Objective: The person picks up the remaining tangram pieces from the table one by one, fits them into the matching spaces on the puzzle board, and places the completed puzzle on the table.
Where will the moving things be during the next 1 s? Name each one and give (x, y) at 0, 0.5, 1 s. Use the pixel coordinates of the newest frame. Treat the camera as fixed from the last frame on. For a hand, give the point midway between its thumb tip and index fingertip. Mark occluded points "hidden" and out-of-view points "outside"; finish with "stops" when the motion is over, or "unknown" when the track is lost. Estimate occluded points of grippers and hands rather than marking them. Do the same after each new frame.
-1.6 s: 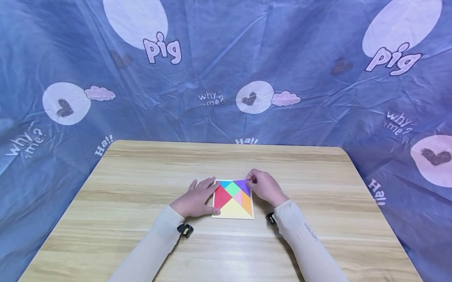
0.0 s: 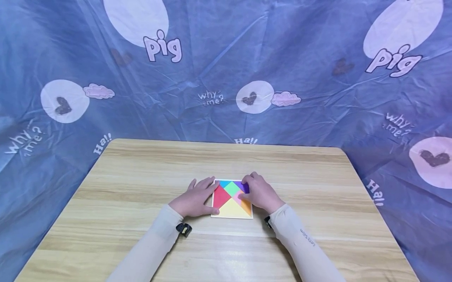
right hand: (244, 193) (249, 189) (261, 194)

